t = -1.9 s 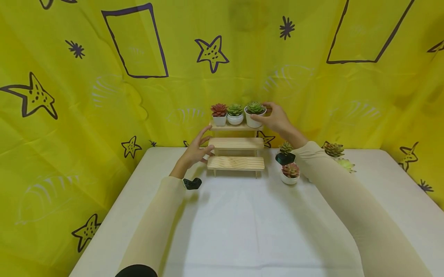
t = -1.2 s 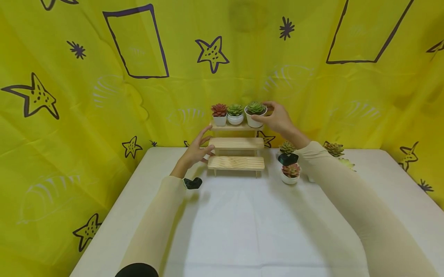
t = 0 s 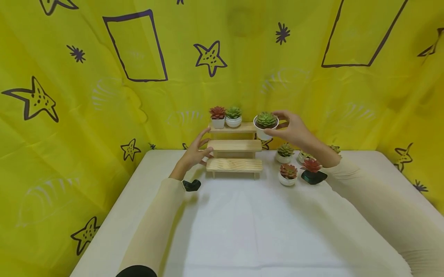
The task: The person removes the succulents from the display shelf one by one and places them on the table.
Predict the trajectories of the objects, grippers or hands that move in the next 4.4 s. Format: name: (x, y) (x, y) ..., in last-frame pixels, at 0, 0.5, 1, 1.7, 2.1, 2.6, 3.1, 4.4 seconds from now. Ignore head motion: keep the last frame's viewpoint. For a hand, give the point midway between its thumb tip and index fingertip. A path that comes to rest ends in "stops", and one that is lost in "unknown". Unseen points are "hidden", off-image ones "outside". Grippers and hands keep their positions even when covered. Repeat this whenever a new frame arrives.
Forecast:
green succulent in large round white pot: (266, 125) (276, 136) (286, 153) (294, 176) (295, 183) (294, 193) (297, 196) (297, 196)
right hand: (272, 121) (282, 134) (292, 151) (302, 174) (302, 181) (300, 190) (303, 193) (304, 189)

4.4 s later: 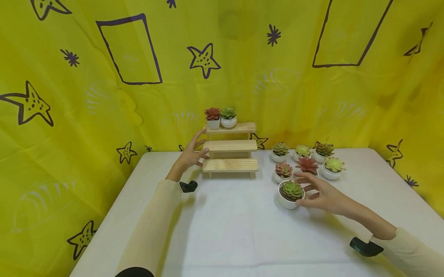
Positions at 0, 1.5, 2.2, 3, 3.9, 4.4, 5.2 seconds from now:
right hand: (299, 187) (288, 146) (268, 131) (246, 120) (235, 117) stops

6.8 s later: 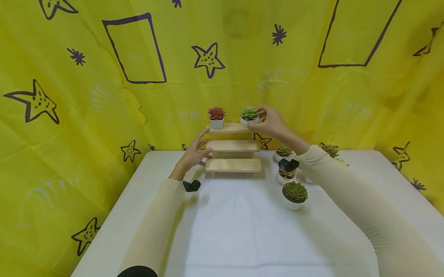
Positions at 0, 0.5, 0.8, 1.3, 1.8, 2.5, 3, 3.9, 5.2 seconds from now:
light green succulent in small round white pot: (250, 117) (274, 128) (291, 139) (313, 159) (323, 174) (322, 191) (326, 193) stops
right hand: (256, 117) (281, 129) (298, 141) (322, 160) (332, 177) (330, 193) (332, 194) (337, 192) (319, 155)

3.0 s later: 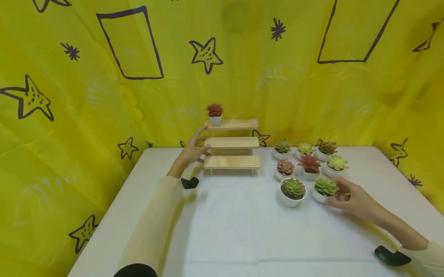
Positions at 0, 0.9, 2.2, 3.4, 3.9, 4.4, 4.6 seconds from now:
right hand: (330, 191) (335, 188) (318, 152) (245, 110) (229, 111) (223, 113) (221, 114)

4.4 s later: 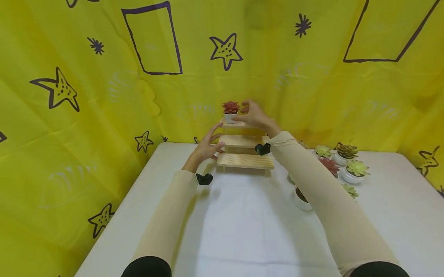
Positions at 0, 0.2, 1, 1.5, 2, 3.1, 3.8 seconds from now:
red succulent in square white pot: (230, 112) (230, 113) (231, 112) (233, 112) (240, 105) (293, 125) (318, 140)
right hand: (240, 111) (238, 111) (235, 114) (237, 112) (245, 108) (298, 127) (324, 142)

